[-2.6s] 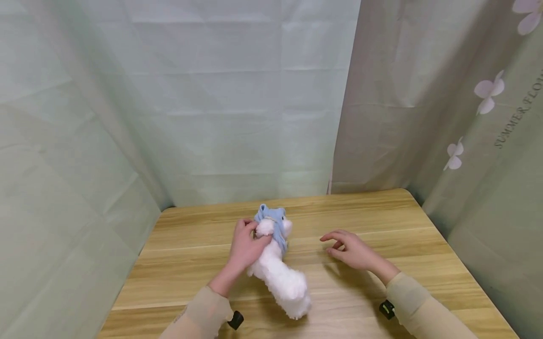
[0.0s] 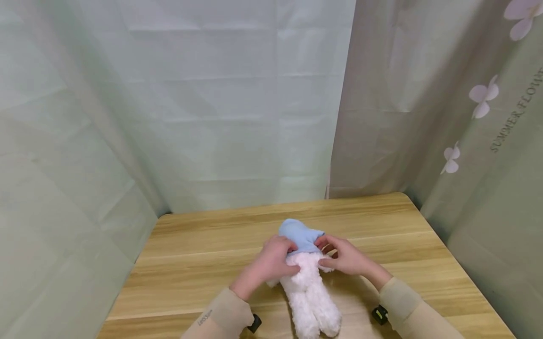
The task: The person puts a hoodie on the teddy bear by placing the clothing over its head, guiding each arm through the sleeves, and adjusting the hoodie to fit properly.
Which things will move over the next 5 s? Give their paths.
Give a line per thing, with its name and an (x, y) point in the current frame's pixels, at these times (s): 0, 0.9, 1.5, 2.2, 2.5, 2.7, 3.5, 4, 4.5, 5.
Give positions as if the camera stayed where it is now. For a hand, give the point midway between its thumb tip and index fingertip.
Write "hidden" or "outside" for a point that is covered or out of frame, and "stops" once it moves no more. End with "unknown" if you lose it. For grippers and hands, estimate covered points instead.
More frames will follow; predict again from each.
right hand: (307, 255) (308, 259) (305, 260) (303, 264) stops

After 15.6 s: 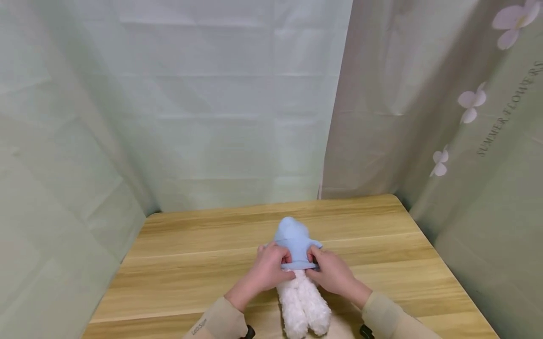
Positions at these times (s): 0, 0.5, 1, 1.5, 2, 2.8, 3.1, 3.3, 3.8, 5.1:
left hand: (282, 272) (282, 272) (282, 271) (278, 270) (279, 273) (277, 272) (276, 272) (275, 270) (269, 263) (269, 265)

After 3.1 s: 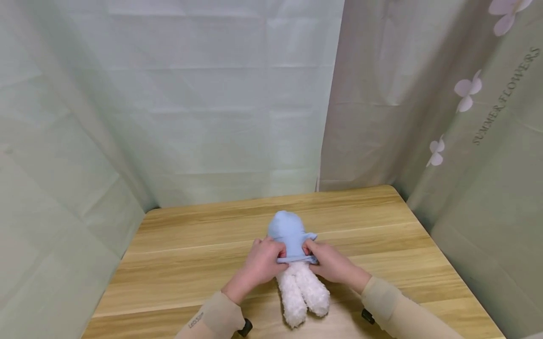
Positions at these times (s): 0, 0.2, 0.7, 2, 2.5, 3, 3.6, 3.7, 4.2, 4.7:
left hand: (274, 265) (273, 262) (267, 256) (267, 258) (268, 231) (278, 224) (279, 231) (279, 228) (277, 218) (273, 227)
right hand: (298, 262) (297, 261) (301, 258) (295, 253) (288, 225) (281, 225) (287, 232) (285, 230) (282, 220) (280, 224)

